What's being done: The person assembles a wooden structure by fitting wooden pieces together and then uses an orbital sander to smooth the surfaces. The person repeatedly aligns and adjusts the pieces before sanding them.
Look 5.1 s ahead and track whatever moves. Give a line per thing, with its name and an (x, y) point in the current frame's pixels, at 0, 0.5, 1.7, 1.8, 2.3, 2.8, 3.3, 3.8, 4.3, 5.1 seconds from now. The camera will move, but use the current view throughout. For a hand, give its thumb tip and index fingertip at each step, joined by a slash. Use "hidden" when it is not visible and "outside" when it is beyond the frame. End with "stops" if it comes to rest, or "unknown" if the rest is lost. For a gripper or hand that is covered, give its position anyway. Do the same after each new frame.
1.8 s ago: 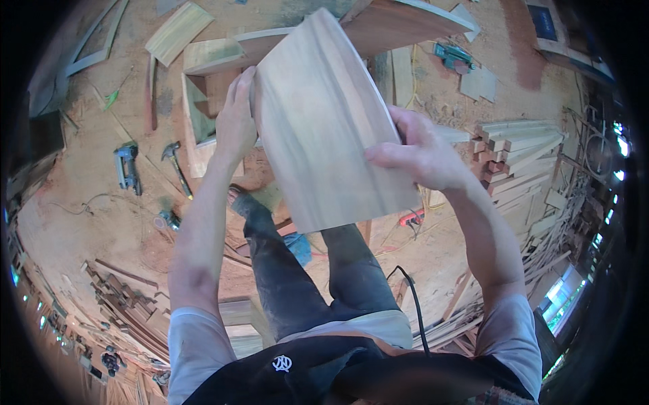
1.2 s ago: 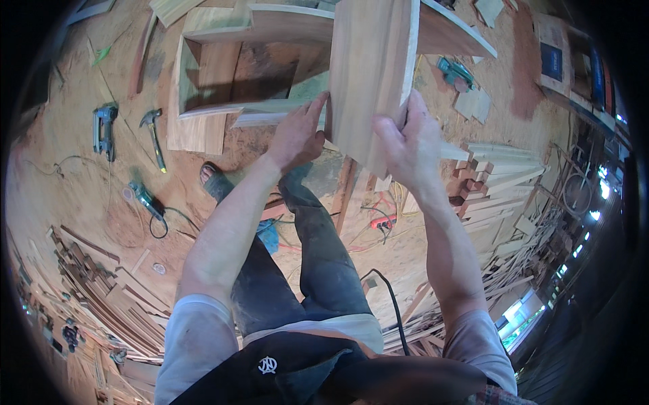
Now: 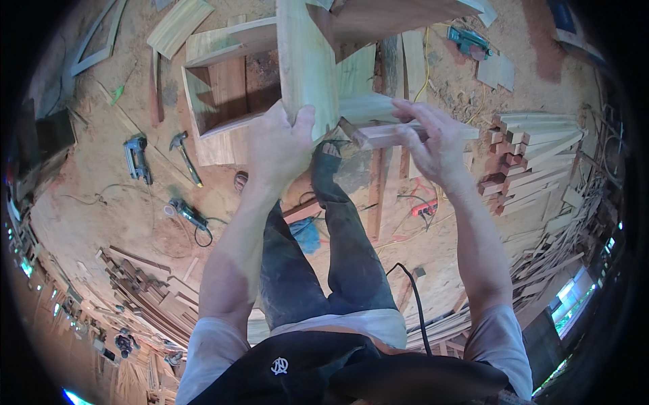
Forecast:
curved-edge wooden panel: (307, 59) (343, 55) (348, 94) (348, 94) (343, 94) (360, 87) (363, 88) (350, 73) (354, 65) (357, 83)
left hand: (308, 108)/(299, 109) (358, 137)/(344, 124) (335, 121)/(332, 93) (335, 119)/(330, 91) (343, 118)/(332, 73) (343, 70)/(355, 67) (344, 70)/(356, 71) (342, 75)/(353, 72) (333, 48)/(360, 46) (329, 45)/(352, 43)
right hand: (397, 128)/(398, 101) (351, 164)/(352, 109) (346, 138)/(356, 117) (347, 131)/(352, 116) (354, 127)/(354, 114) (366, 129)/(364, 115) (366, 124)/(370, 96) (363, 123)/(373, 107) (356, 122)/(378, 125) (359, 121)/(375, 120)

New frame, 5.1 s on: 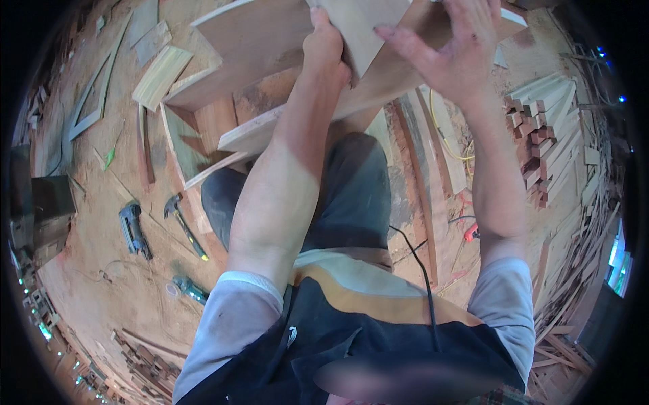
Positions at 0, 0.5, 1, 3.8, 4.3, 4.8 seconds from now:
curved-edge wooden panel: (363, 18) (372, 26) (354, 43) (393, 45) (381, 33) (363, 14)
left hand: (314, 8)/(341, 12) (319, 12)/(344, 16) (360, 87)/(333, 38) (350, 54)/(364, 62) (350, 75)/(347, 48) (362, 92)/(343, 39)

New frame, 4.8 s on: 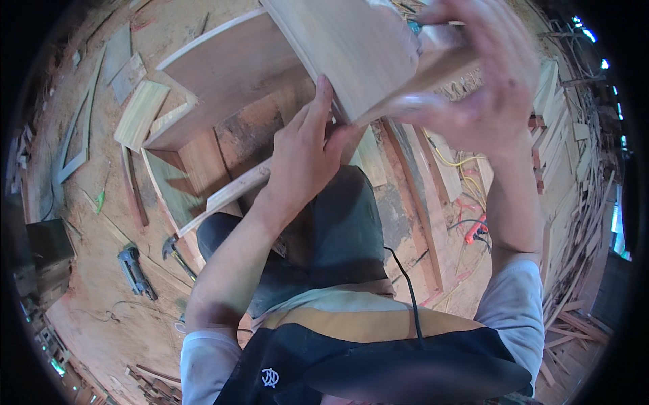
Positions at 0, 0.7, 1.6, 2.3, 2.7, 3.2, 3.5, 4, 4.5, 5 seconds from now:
curved-edge wooden panel: (345, 46) (308, 83) (285, 89) (342, 60) (332, 29) (352, 92) (362, 73) (375, 49) (357, 39) (336, 10)
left hand: (349, 129)/(323, 73) (331, 170)/(328, 132) (338, 171)/(330, 121) (344, 146)/(326, 88) (349, 128)/(326, 73) (342, 123)/(329, 78) (308, 86)/(301, 72) (302, 30)/(337, 46) (297, 37)/(321, 47) (305, 36)/(330, 48)
right hand: (403, 64)/outside (440, 61)/(446, 38) (457, 48)/(452, 42) (416, 106)/(442, 26) (365, 99)/(408, 24) (370, 39)/outside unknown

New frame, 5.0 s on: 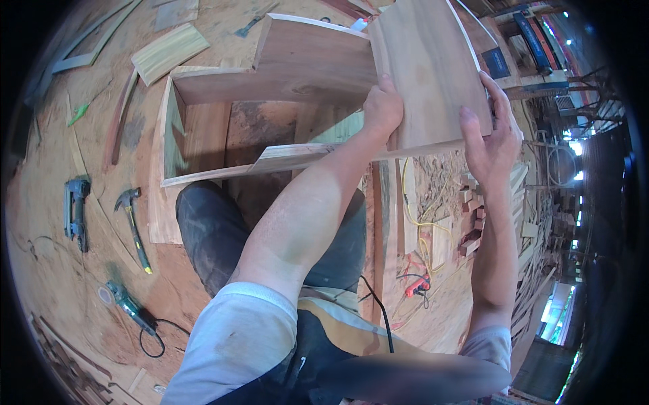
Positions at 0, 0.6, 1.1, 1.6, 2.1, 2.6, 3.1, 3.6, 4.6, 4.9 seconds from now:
curved-edge wooden panel: (428, 73) (445, 63) (451, 58) (448, 75) (422, 122) (421, 127) (430, 98) (433, 90) (409, 127) (434, 123)
left hand: (385, 73)/(386, 91) (346, 39)/(333, 16) (341, 40)/(321, 29) (339, 40)/(324, 25) (390, 165)/(386, 121) (385, 159)/(380, 131) (382, 156)/(379, 133) (383, 160)/(383, 129) (380, 74)/(385, 89) (379, 68)/(384, 90)
right hand: (468, 109)/(484, 77) (463, 108)/(478, 71) (463, 114)/(478, 78) (470, 124)/(484, 89) (470, 121)/(486, 94) (473, 128)/(479, 105) (479, 129)/(475, 91) (455, 146)/(482, 101) (462, 131)/(480, 91) (459, 133)/(485, 93)

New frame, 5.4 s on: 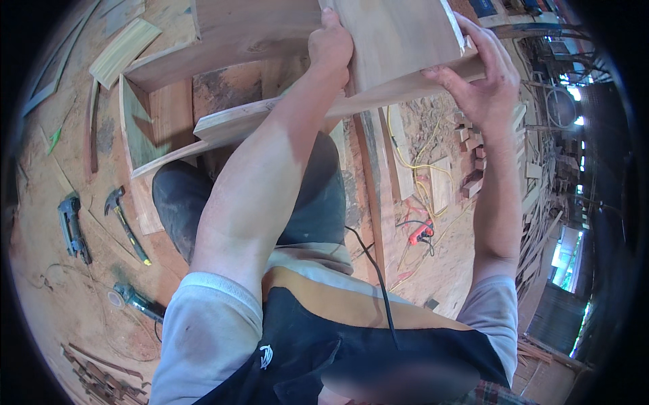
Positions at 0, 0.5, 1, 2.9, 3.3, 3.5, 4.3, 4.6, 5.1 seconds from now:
curved-edge wooden panel: (396, 30) (389, 33) (387, 34) (366, 18) (369, 21) (367, 23) (384, 57) (386, 52) (382, 47)
left hand: (326, 11)/(338, 30) (326, 9)/(340, 25) (325, 10)/(342, 24) (319, 10)/(343, 13) (321, 10)/(339, 17) (320, 8)/(340, 15) (354, 72)/(336, 17) (342, 89)/(335, 33) (351, 94)/(335, 82)
right hand: (427, 59)/(452, 15) (427, 62)/(455, 33) (425, 63)/(455, 34) (425, 67)/(452, 41) (416, 69)/(452, 38) (414, 61)/(450, 33) (430, 32)/outside (429, 28)/outside (431, 26)/outside

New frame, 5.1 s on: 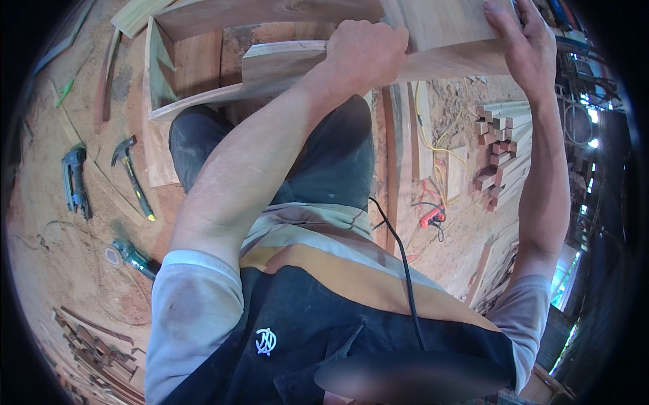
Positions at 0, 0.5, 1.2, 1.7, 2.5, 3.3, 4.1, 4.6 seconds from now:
curved-edge wooden panel: (441, 18) (443, 13) (438, 16) (428, 13) outside outside outside outside
left hand: (400, 57)/(386, 44) (401, 54)/(395, 24) (395, 54)/(401, 4) (392, 55)/(394, 5) (400, 44)/(388, 6) (406, 56)/(391, 9) (412, 54)/(404, 11) outside
right hand: (493, 9)/outside (503, 12)/outside outside outside outside (474, 32)/(506, 18) (474, 40)/(519, 21) (477, 42)/(508, 22)

